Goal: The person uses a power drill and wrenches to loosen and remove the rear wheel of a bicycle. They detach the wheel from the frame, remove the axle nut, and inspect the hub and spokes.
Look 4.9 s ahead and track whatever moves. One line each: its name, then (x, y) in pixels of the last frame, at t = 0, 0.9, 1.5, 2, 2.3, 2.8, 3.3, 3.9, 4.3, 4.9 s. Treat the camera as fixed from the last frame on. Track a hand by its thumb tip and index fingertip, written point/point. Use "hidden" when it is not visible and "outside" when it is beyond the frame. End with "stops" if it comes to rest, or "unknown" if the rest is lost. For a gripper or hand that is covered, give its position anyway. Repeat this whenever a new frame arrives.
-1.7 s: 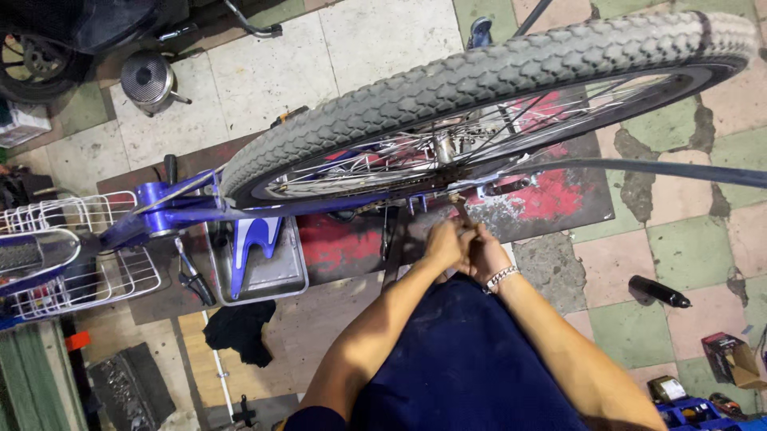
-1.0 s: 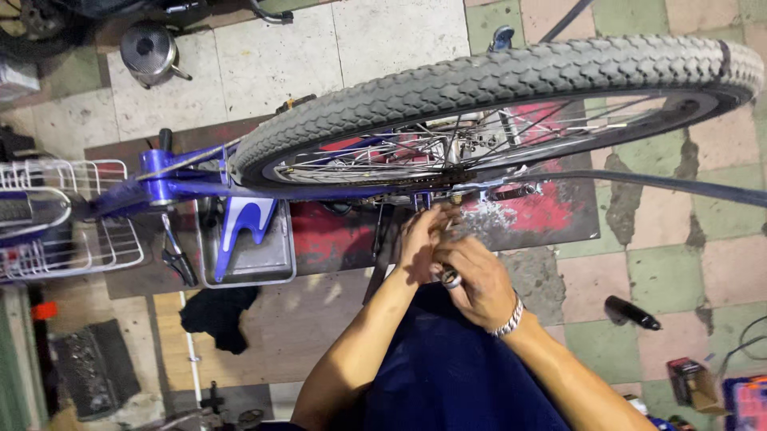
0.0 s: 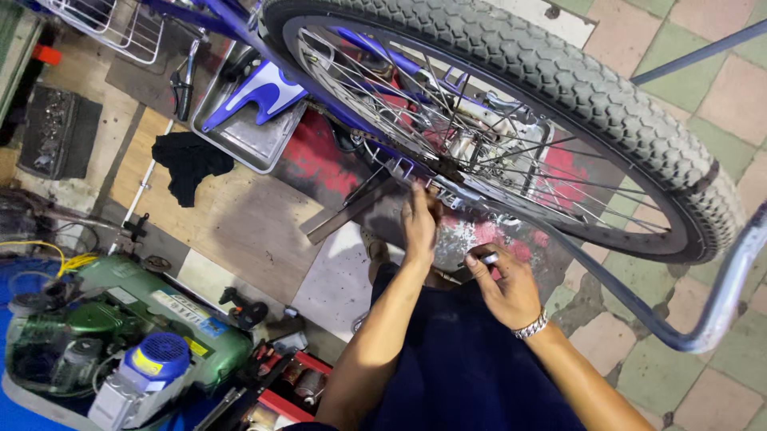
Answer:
U-shaped metal kickstand: (611, 281) (611, 281) (611, 281) (611, 281) (611, 281) (625, 278) (622, 251) (604, 254) (611, 257) (603, 243)
chrome socket tool: (488, 259) (476, 241) (483, 252) (483, 249) (485, 241) (523, 225) (511, 200) stops
left hand: (423, 186)/(433, 198) (425, 184)/(427, 185) (433, 180)/(428, 180) (422, 175)/(424, 184) (433, 181)/(430, 178) (423, 178)/(438, 196) (421, 176)/(435, 184) (432, 179)/(438, 178) (423, 170)/(438, 184) (434, 180)/(433, 179)
right hand: (469, 260)/(471, 257) (462, 247)/(465, 241) (469, 259)/(472, 258) (470, 254)/(473, 253) (473, 248)/(476, 248) (489, 212)/(496, 200) (486, 195)/(483, 186) (484, 193)/(485, 183) (484, 193)/(485, 183) (484, 187)/(484, 180)

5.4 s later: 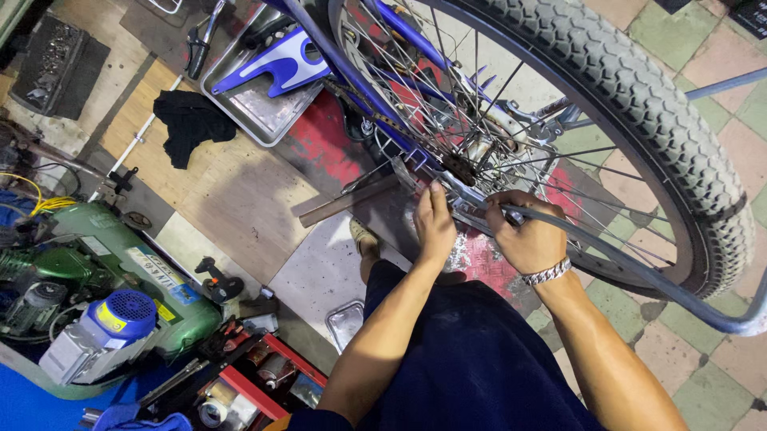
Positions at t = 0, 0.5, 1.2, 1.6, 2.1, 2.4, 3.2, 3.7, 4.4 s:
U-shaped metal kickstand: (641, 271) (639, 273) (636, 266) (638, 266) (647, 262) (644, 255) (632, 265) (633, 268) (638, 276)
chrome socket tool: (513, 217) (511, 216) (511, 215) (512, 215) (516, 214) (515, 211) (527, 219) stops
left hand: (435, 186)/(444, 202) (434, 182)/(442, 195) (434, 189)/(435, 190) (430, 178)/(449, 202) (435, 182)/(453, 199) (445, 190)/(445, 194) (447, 189)/(450, 200) stops

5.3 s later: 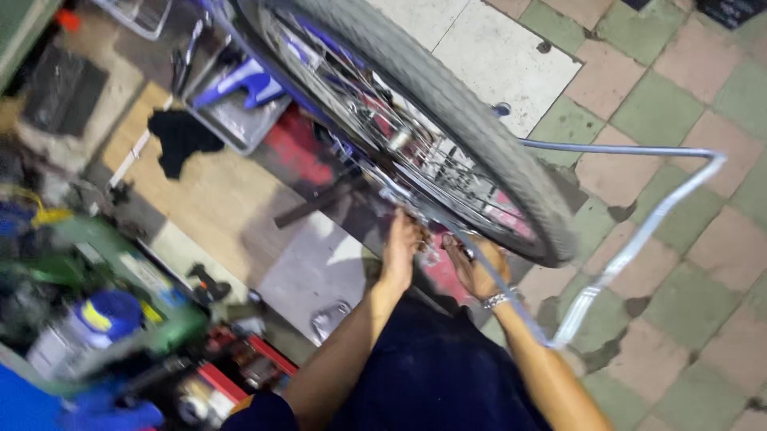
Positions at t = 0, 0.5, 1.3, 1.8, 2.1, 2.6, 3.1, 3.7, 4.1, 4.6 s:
U-shaped metal kickstand: (509, 296) (509, 296) (449, 255) (482, 269) (482, 268) (495, 274) (505, 284) (512, 289) (431, 244) (431, 244)
silver wrench: hidden (420, 275) (360, 202) (362, 189) (351, 202) (362, 184) (362, 176) (378, 192) (364, 190) (349, 172)
axle nut: hidden hidden (386, 189) (389, 196) hidden hidden hidden (403, 201) (392, 203) hidden
left hand: (400, 217)/(420, 227) (412, 287)/(411, 290) (346, 215)/(339, 211) (342, 195)/(338, 182) (330, 206)/(331, 195) (329, 183)/(344, 172) (343, 167)/(344, 161) (362, 190)/(355, 180) (353, 189)/(340, 174) (323, 140)/(312, 149)
right hand: (447, 241)/(451, 241) (454, 252)/(444, 233) (414, 202)/(403, 182) (419, 205)/(417, 178) (416, 206)/(414, 176) (416, 208)/(410, 187) (418, 210)/(419, 188) (422, 208)/(423, 195) (641, 342)/(631, 330) (724, 121)/(725, 103)

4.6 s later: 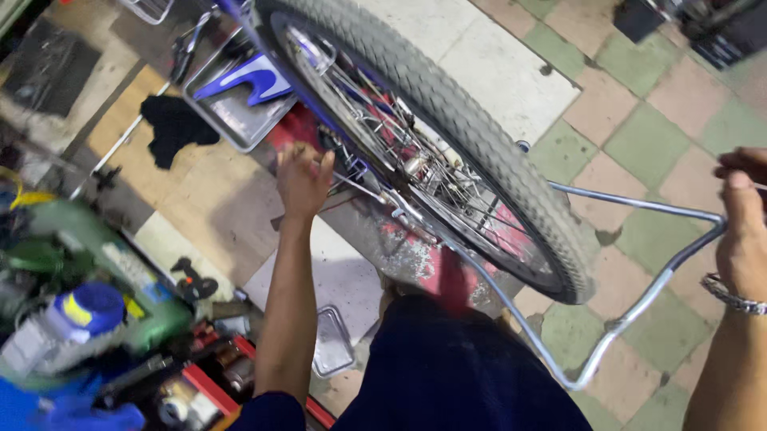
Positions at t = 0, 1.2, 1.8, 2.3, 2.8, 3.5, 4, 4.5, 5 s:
silver wrench: (357, 187) (304, 178) (331, 185) (374, 216) (378, 235) (373, 220) (319, 191) (335, 190) (344, 187)
left hand: (334, 152)/(321, 161) (290, 165)/(262, 152) (293, 151)/(271, 138) (355, 197)/(363, 195) (400, 260)/(375, 252) (366, 205)/(375, 215) (323, 174)/(309, 176) (353, 179)/(346, 180) (351, 181)/(355, 187)
right hand: (731, 179)/(733, 160) (405, 133)/(399, 133) (411, 135)/(411, 141) (419, 133)/(408, 136) (417, 129)/(407, 134) (414, 126)/(406, 132) (412, 123)/(404, 129) stops

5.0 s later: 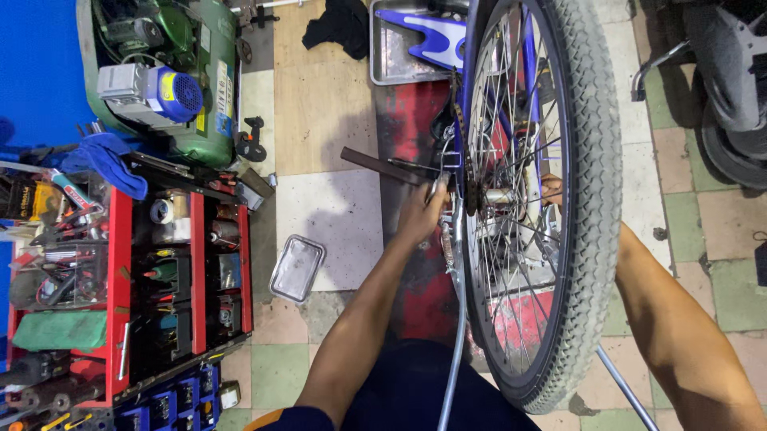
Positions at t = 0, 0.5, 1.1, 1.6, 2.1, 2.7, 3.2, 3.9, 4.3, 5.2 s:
U-shaped metal kickstand: (461, 329) (461, 329) (461, 329) (461, 329) (461, 329) (485, 383) (509, 403) (504, 356) (494, 338) (513, 368)
silver wrench: (434, 189) (438, 192) (411, 227) (425, 274) (436, 314) (430, 308) stops
metal tray of small parts: (518, 255) (518, 255) (518, 255) (518, 255) (518, 255) (518, 255) (518, 255) (516, 287) (497, 291) (495, 303)
left hand: (442, 189)/(438, 196) (446, 187)/(443, 189) (425, 236)/(423, 241) (461, 292)/(457, 295) (443, 284)/(439, 286) (471, 238)/(467, 215) (459, 241)/(469, 237) (468, 292)/(458, 284) (476, 303)/(462, 294) (468, 227)/(469, 216)
right hand: (527, 191)/(519, 183) (528, 191)/(521, 180) (568, 198)/(568, 179) (585, 429)/(579, 420) outside (466, 282)/(495, 274) (498, 289)/(496, 285) (497, 296)/(495, 289) (495, 283)/(493, 274) (495, 274)/(493, 263)

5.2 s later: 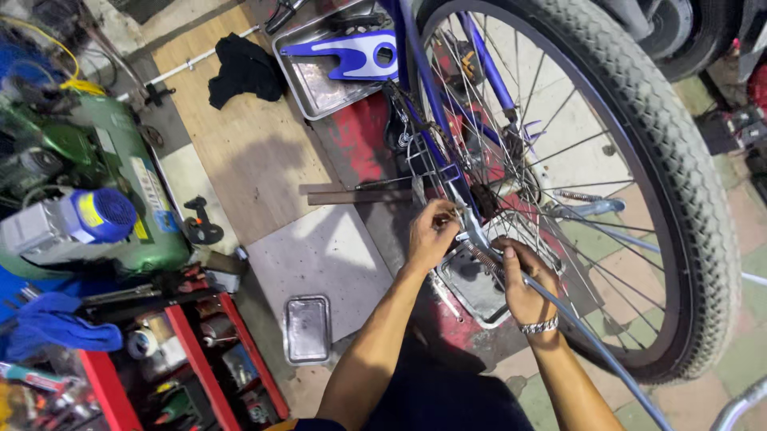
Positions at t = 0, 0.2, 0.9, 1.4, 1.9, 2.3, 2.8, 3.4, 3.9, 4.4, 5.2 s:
U-shaped metal kickstand: (587, 335) (595, 343) (574, 375) (486, 372) (515, 393) (496, 425) (533, 416) (645, 355) (660, 331) (688, 349) (705, 420)
left hand: (459, 215)/(454, 204) (451, 225)/(448, 217) (470, 258)/(473, 254) (422, 284)/(432, 295) (433, 302)/(437, 302) (451, 343)/(458, 355) outside (566, 413)/(557, 417) outside (577, 424)/(562, 423) (457, 329)/(459, 328)
right hand: (510, 248)/(501, 239) (509, 250)/(500, 242) (477, 269)/(488, 251) (601, 357)/(582, 337) (514, 268)/(510, 278) (530, 329)/(527, 333) outside (659, 401)/(648, 390) (678, 384)/(667, 379) (646, 376)/(636, 367) (569, 342)/(585, 303)

